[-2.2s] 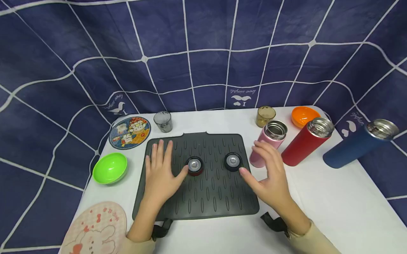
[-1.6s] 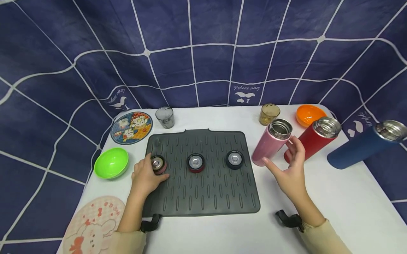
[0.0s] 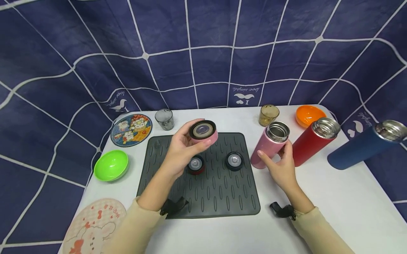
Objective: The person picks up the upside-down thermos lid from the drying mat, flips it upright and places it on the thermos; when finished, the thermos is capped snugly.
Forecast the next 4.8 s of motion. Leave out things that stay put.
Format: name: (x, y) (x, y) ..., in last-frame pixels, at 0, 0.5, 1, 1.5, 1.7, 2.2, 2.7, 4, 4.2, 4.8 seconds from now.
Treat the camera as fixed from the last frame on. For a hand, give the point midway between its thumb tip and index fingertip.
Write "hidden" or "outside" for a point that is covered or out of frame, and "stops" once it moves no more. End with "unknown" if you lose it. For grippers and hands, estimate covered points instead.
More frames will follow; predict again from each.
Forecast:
pink thermos lid: (203, 132) (239, 127) (265, 126) (276, 126) (279, 126) (279, 129) stops
left hand: (204, 132) (243, 124) (273, 125) (281, 122) (283, 123) (282, 125) (281, 128) stops

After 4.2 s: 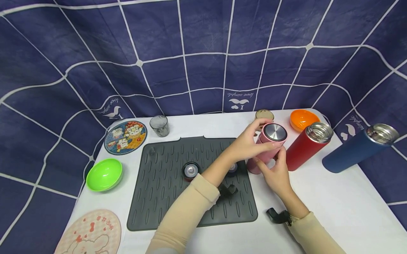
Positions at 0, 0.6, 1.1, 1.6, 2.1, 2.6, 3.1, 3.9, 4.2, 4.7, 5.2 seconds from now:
left hand: (275, 133) (278, 133) (277, 134) (277, 134) (280, 136) (280, 135) (280, 139) (283, 134) (282, 135) (284, 134) (284, 138)
right hand: (264, 152) (264, 152) (264, 152) (263, 152) (263, 153) (258, 149) stops

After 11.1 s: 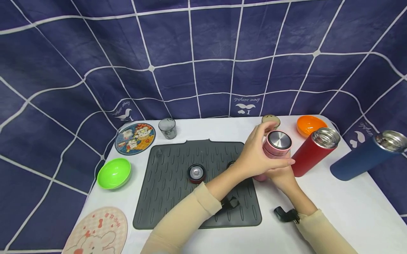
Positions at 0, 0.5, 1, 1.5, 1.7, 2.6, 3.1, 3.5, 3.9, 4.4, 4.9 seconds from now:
red thermos lid: (196, 174) (196, 174) (196, 174) (198, 173) (198, 171) (232, 154) (307, 153) (343, 150) (343, 143) (338, 137) (335, 138)
left hand: (284, 142) (216, 157) (193, 170) (196, 174) (195, 173) (233, 151) (315, 156) (355, 152) (351, 142) (342, 134) (339, 136)
right hand: (264, 158) (290, 171) (327, 150) (313, 146) (314, 148) (313, 150) (313, 151) unknown

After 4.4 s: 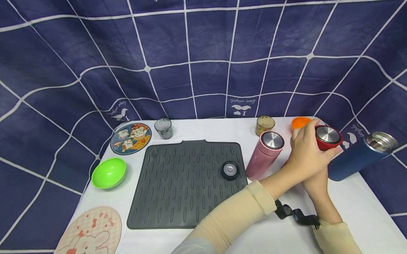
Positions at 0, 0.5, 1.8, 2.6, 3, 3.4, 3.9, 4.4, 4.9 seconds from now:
left hand: (332, 134) (329, 136) (325, 140) (323, 138) (322, 138) (325, 138) (321, 139) (321, 138) (325, 139)

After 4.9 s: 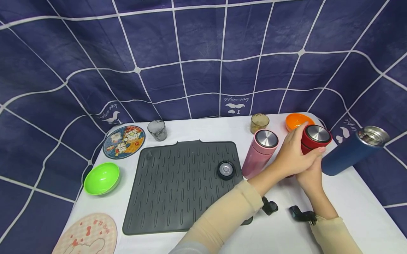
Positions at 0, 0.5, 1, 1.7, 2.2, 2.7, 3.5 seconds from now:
red thermos lid: (316, 137) (316, 137) (317, 140) (321, 145) stops
left hand: (318, 135) (319, 135) (328, 141) (334, 147) (329, 141) stops

